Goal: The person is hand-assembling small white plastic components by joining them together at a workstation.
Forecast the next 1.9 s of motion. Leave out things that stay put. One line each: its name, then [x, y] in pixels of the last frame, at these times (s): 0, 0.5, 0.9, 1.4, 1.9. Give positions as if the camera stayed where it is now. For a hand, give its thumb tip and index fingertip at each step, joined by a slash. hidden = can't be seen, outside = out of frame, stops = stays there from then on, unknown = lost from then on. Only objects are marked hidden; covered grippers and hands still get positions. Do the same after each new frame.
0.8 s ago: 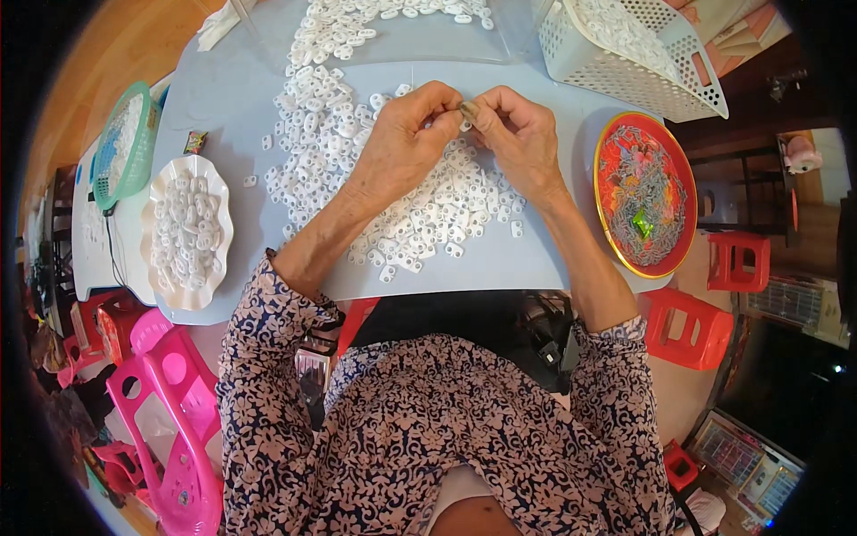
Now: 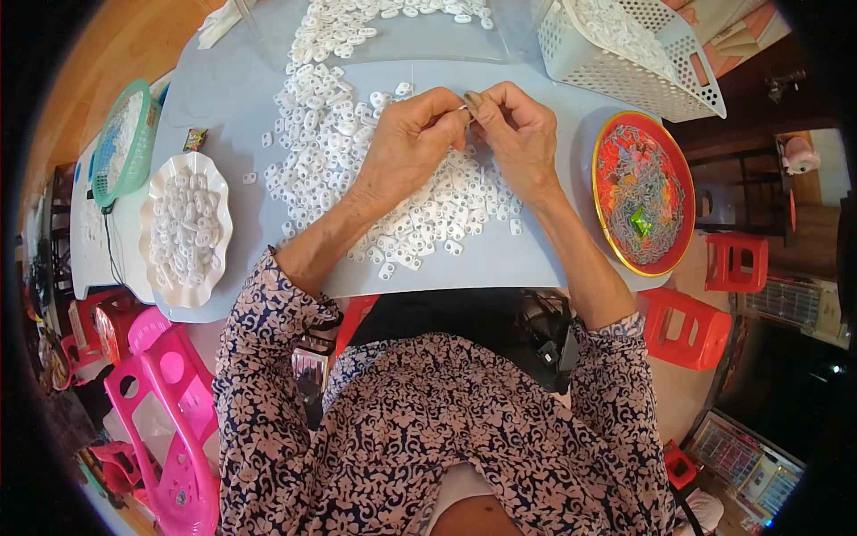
small white plastic piece: [467, 110] [466, 112] [464, 105] [465, 101] [482, 86]
left hand: [461, 116]/[463, 127] [459, 117]/[464, 128] [458, 111]/[467, 115] [458, 108]/[467, 113] [411, 70]/[413, 71]
right hand: [471, 98]/[473, 115] [476, 99]/[474, 113] [477, 93]/[473, 108] [475, 97]/[471, 102] [489, 89]/[484, 89]

